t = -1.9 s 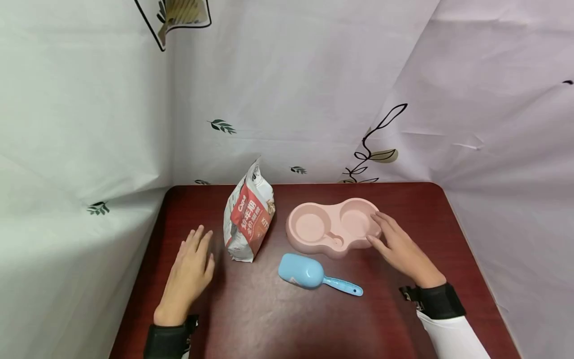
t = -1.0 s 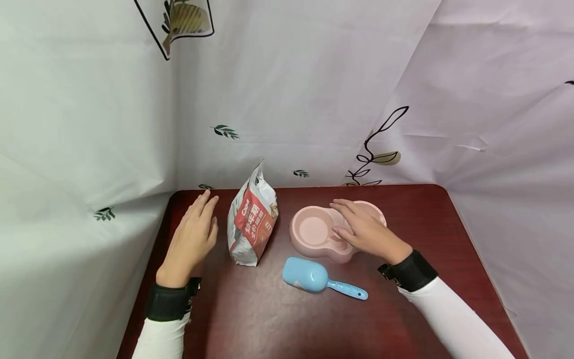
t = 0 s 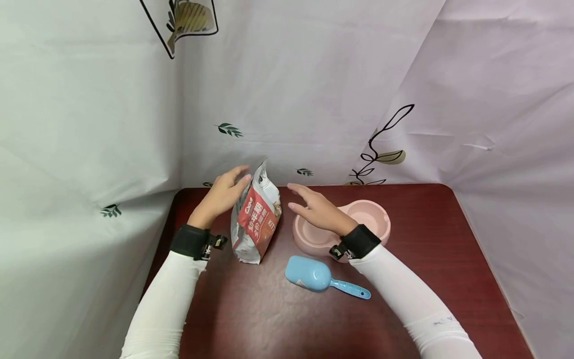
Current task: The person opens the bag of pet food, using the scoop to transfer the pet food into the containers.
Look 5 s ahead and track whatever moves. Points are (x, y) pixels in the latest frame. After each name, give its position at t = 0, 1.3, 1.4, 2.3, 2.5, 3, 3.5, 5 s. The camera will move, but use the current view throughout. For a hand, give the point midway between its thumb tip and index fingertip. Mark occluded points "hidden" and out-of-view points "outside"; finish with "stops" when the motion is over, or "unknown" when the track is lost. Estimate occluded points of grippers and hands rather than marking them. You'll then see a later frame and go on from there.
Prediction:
left hand: (250, 170) (257, 170) (258, 171) (268, 184) (269, 183) (267, 180) stops
right hand: (289, 195) (264, 185) (263, 185) (270, 191) (271, 187) (270, 181) stops

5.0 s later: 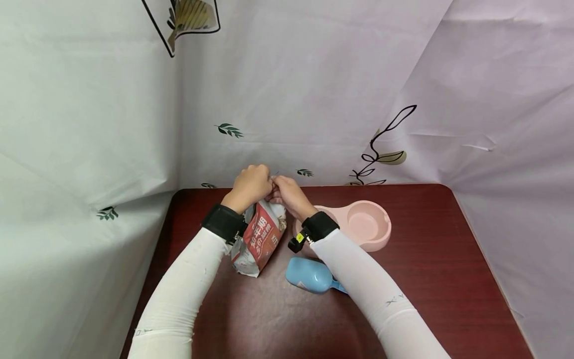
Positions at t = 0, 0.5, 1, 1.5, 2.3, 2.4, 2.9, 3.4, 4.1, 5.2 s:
left hand: (266, 183) (267, 183) (267, 183) (266, 183) (264, 183) (265, 183) (267, 187) (265, 191) (260, 199) (251, 201)
right hand: (270, 181) (269, 183) (275, 187) (268, 185) (270, 191) (270, 191) (274, 193) (276, 195) (269, 201) (277, 203)

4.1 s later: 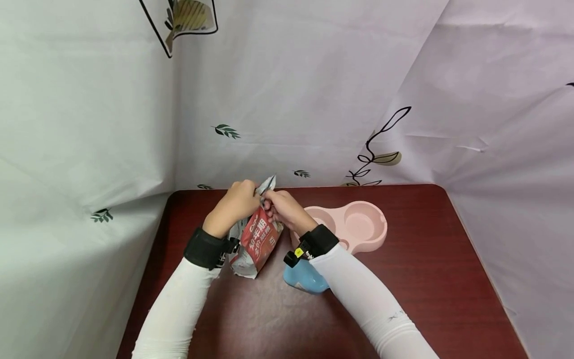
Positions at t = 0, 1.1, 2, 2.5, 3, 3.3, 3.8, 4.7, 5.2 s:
left hand: (257, 199) (249, 201) (240, 200) (237, 200) (246, 204) (252, 194) (250, 193) (245, 190) (241, 188)
right hand: (266, 202) (275, 203) (299, 213) (304, 214) (298, 211) (290, 205) (292, 211) (288, 209) (279, 212)

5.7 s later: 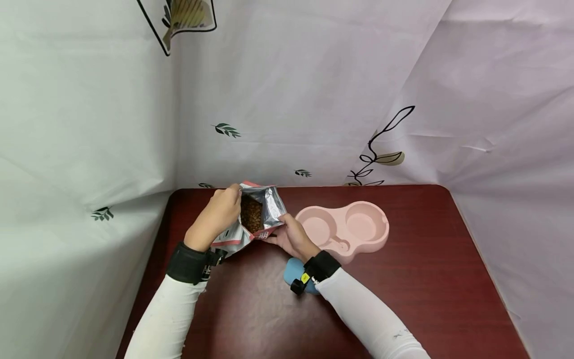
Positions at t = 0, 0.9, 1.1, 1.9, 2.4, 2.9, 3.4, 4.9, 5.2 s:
light blue plastic scoop: (312, 281) (312, 281) (312, 281) (312, 281) (319, 281) (321, 284) (327, 280) (326, 244) (321, 241)
left hand: (242, 193) (250, 197) (252, 199) (262, 206) (264, 208) (263, 206) (263, 206) (267, 215) (268, 214)
right hand: (272, 215) (290, 222) (304, 220) (339, 289) (337, 291) (339, 290) (350, 287) (348, 255) (343, 249)

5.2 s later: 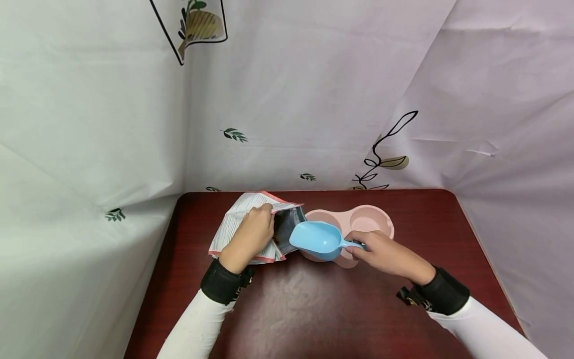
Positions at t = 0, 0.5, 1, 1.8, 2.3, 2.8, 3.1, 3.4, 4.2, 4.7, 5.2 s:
light blue plastic scoop: (326, 240) (310, 234) (299, 234) (292, 234) (288, 236) (286, 235) (290, 234) (293, 233) (302, 231) (346, 229) (350, 231)
left hand: (274, 216) (277, 216) (279, 216) (279, 217) (280, 218) (276, 215) (276, 215) (272, 211) (268, 208) stops
right hand: (348, 251) (328, 242) (312, 240) (302, 244) (294, 244) (292, 241) (301, 241) (305, 243) (320, 243) (366, 240) (371, 239)

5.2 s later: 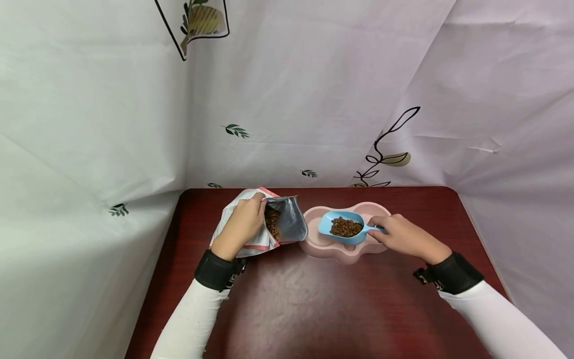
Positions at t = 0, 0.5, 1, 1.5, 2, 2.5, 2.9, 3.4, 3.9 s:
light blue plastic scoop: (351, 227) (350, 225) (350, 221) (350, 215) (343, 210) (315, 223) (294, 227) (286, 227) (284, 227)
right hand: (372, 235) (367, 231) (368, 229) (369, 221) (362, 216) (333, 227) (304, 231) (293, 234) (289, 234)

